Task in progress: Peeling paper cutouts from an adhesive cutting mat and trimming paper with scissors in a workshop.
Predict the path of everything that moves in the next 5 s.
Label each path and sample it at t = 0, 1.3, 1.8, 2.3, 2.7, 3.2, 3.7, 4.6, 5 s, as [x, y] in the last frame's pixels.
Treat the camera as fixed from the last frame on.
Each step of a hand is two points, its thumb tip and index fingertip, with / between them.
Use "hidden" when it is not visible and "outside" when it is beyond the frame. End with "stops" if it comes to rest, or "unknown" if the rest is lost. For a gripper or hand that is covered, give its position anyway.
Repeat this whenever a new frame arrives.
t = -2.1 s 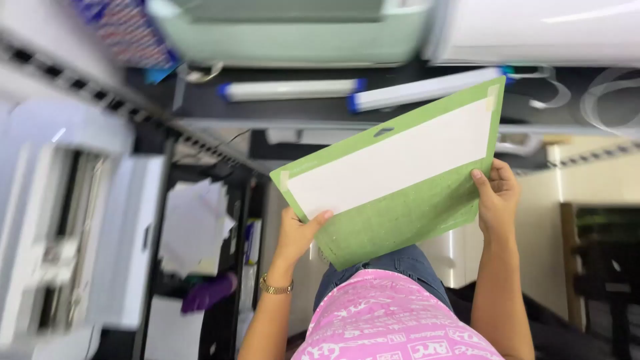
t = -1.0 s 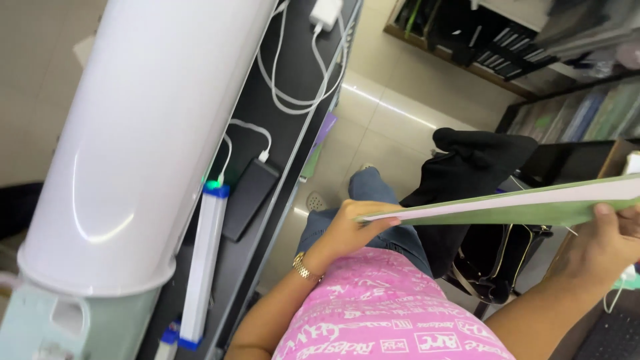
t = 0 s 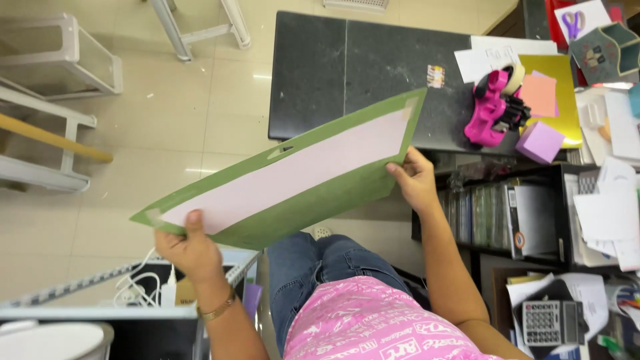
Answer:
green cutting mat: [295, 180] outside outside outside outside outside outside outside outside
white paper strip: [290, 177] outside outside outside outside outside outside outside outside
small masking tape piece: [154, 216] outside hidden hidden hidden hidden hidden outside outside
left hand: [195, 211]/[179, 206] outside outside outside outside outside outside outside outside
right hand: [385, 160]/[387, 150] outside outside outside outside outside outside outside outside

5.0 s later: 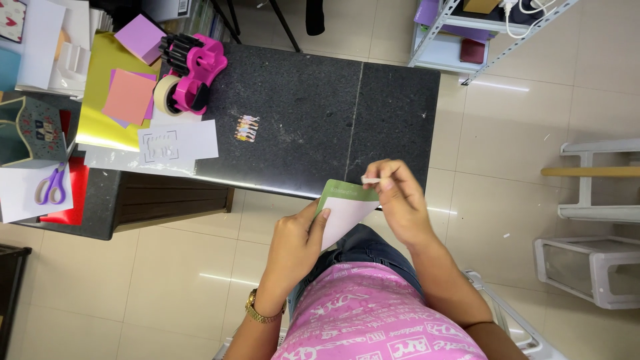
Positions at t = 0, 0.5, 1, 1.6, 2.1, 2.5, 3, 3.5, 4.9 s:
green cutting mat: [348, 208] [353, 183] [352, 132] [360, 130] stops
white paper strip: [348, 213] [370, 152] [348, 87] [361, 90] [362, 96] stops
small masking tape piece: [371, 180] [463, 155] [473, 79] [440, 79] stops
small masking tape piece: hidden hidden [403, 62] [417, 74] [420, 85] stops
left hand: [325, 211]/[328, 200] [305, 141]/[314, 142] [290, 74]/[294, 77] [321, 97]/[301, 68] [325, 114]/[318, 73] [325, 107]/[321, 76] [331, 104]/[327, 77] [395, 104]/[395, 79] [422, 108]/[415, 75]
right hand: [386, 179]/[382, 184] [482, 146]/[485, 151] [477, 73]/[476, 73] [438, 79]/[446, 71] [453, 82]/[456, 75] [424, 112]/[424, 104] [406, 119]/[405, 111] [416, 114]/[424, 99] [425, 82]/[428, 80]

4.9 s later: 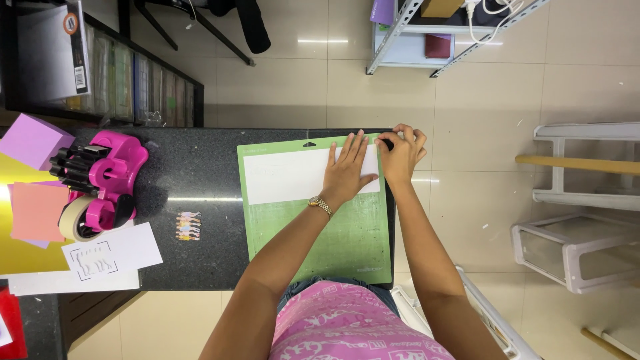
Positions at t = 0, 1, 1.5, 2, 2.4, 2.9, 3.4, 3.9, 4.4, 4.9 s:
small masking tape piece: [376, 146] [376, 146] [377, 147] [379, 148] [380, 149] [397, 150] [400, 145] [394, 144] stops
left hand: [377, 176]/[366, 139] [377, 176]/[366, 138] [378, 176]/[367, 138] [376, 174]/[367, 137] [376, 173]/[365, 136] [376, 172]/[365, 137] [377, 174]/[365, 137] [346, 186]/[335, 153] [280, 189]/[262, 165] [276, 186]/[261, 161]
right hand: [379, 142]/[381, 142] [378, 142]/[380, 141] [379, 143]/[379, 141] [380, 138]/[381, 140] [382, 153]/[384, 154] [398, 147]/[406, 148] [395, 142]/[412, 144] [392, 153]/[413, 149] [356, 189]/[374, 177] [350, 184]/[371, 174]

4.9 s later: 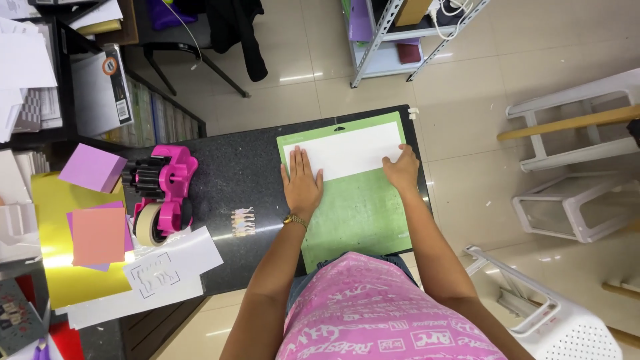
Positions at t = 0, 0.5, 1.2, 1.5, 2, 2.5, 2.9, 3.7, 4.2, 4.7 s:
white paper strip: [343, 152] [344, 152] [348, 148] [345, 148] [347, 145] [375, 146] [389, 163] [391, 177] [392, 195] [387, 199]
left hand: [322, 170]/[304, 151] [324, 170]/[304, 149] [319, 171]/[312, 149] [315, 170]/[310, 149] [304, 169]/[294, 149] [302, 169]/[285, 153] [325, 179]/[321, 169] [227, 227]/[233, 223] [86, 347]/outside outside
right hand: [384, 159]/[399, 147] [397, 149]/[407, 143] [394, 142]/[396, 143] [386, 145]/[388, 148] [387, 141]/[391, 146] [438, 148]/[438, 138] [443, 165]/[442, 150] [402, 187]/[403, 166] [407, 198]/[408, 198] [403, 206]/[402, 206]

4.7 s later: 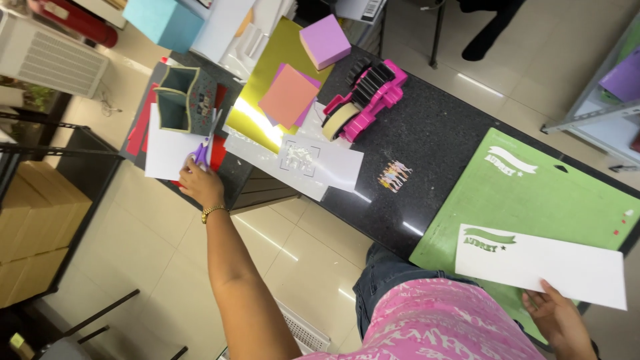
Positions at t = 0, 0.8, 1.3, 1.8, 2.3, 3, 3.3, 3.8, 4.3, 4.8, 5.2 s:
white paper strip: [541, 265] [541, 262] [526, 239] [550, 244] [552, 226] [525, 216] [502, 195] [579, 149] outside outside outside
purple-handled scissors: [206, 146] [207, 153] [418, 180] [575, 251] [576, 260] [623, 285] [588, 291] [551, 331] [580, 318] [582, 318] [574, 312]
white paper sheet: [172, 148] [182, 161] [204, 153] stops
left hand: [205, 169]/[190, 156] [219, 171]/[203, 172] [413, 208]/[403, 186] [531, 247]/[533, 237] [536, 263]/[533, 244] [513, 229]/[513, 210] [487, 209]/[467, 172] [542, 165]/[546, 136] [595, 184]/[617, 143] [586, 190]/[606, 154] [595, 193]/[617, 156]
right hand: [543, 282]/[537, 281] [544, 275]/[541, 274] [532, 263]/[528, 255] [543, 266]/[553, 253] [506, 247]/[520, 238] [552, 265]/[556, 262] [532, 284]/[540, 289] outside/[520, 345] [545, 351]/[526, 327] [545, 352]/[527, 328] [537, 341]/[521, 325]

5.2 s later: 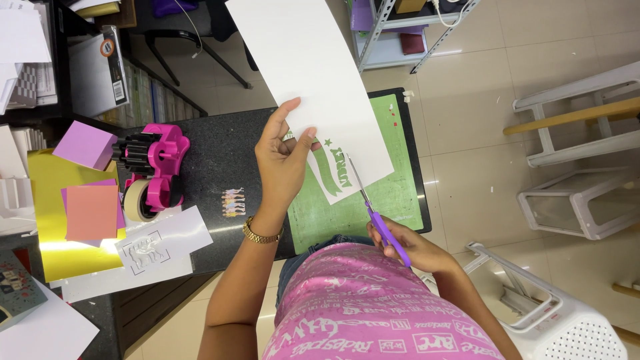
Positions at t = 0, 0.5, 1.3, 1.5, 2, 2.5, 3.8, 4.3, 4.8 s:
white paper strip: [310, 88] [306, 87] [330, 103] [341, 107] [334, 101] [334, 101] [344, 110] [316, 83] [369, 149]
purple-handled scissors: [373, 213] [374, 211] [381, 211] [382, 211] [380, 207] [380, 207] [380, 202] [387, 213] [380, 223]
left hand: [309, 132]/[295, 102] [307, 131]/[291, 102] [325, 140]/[311, 108] [335, 147]/[322, 109] [333, 146]/[320, 109] [334, 144]/[321, 107] [340, 156]/[326, 111] [316, 149]/[303, 101] [317, 192]/[346, 154]
right hand: [380, 249]/[375, 243] [375, 239]/[378, 243] [395, 246]/[379, 240] [395, 241]/[376, 239] [382, 237]/[378, 238] [378, 234]/[382, 239] [379, 228]/[382, 236] [417, 243]/[387, 251] [420, 259]/[401, 257]

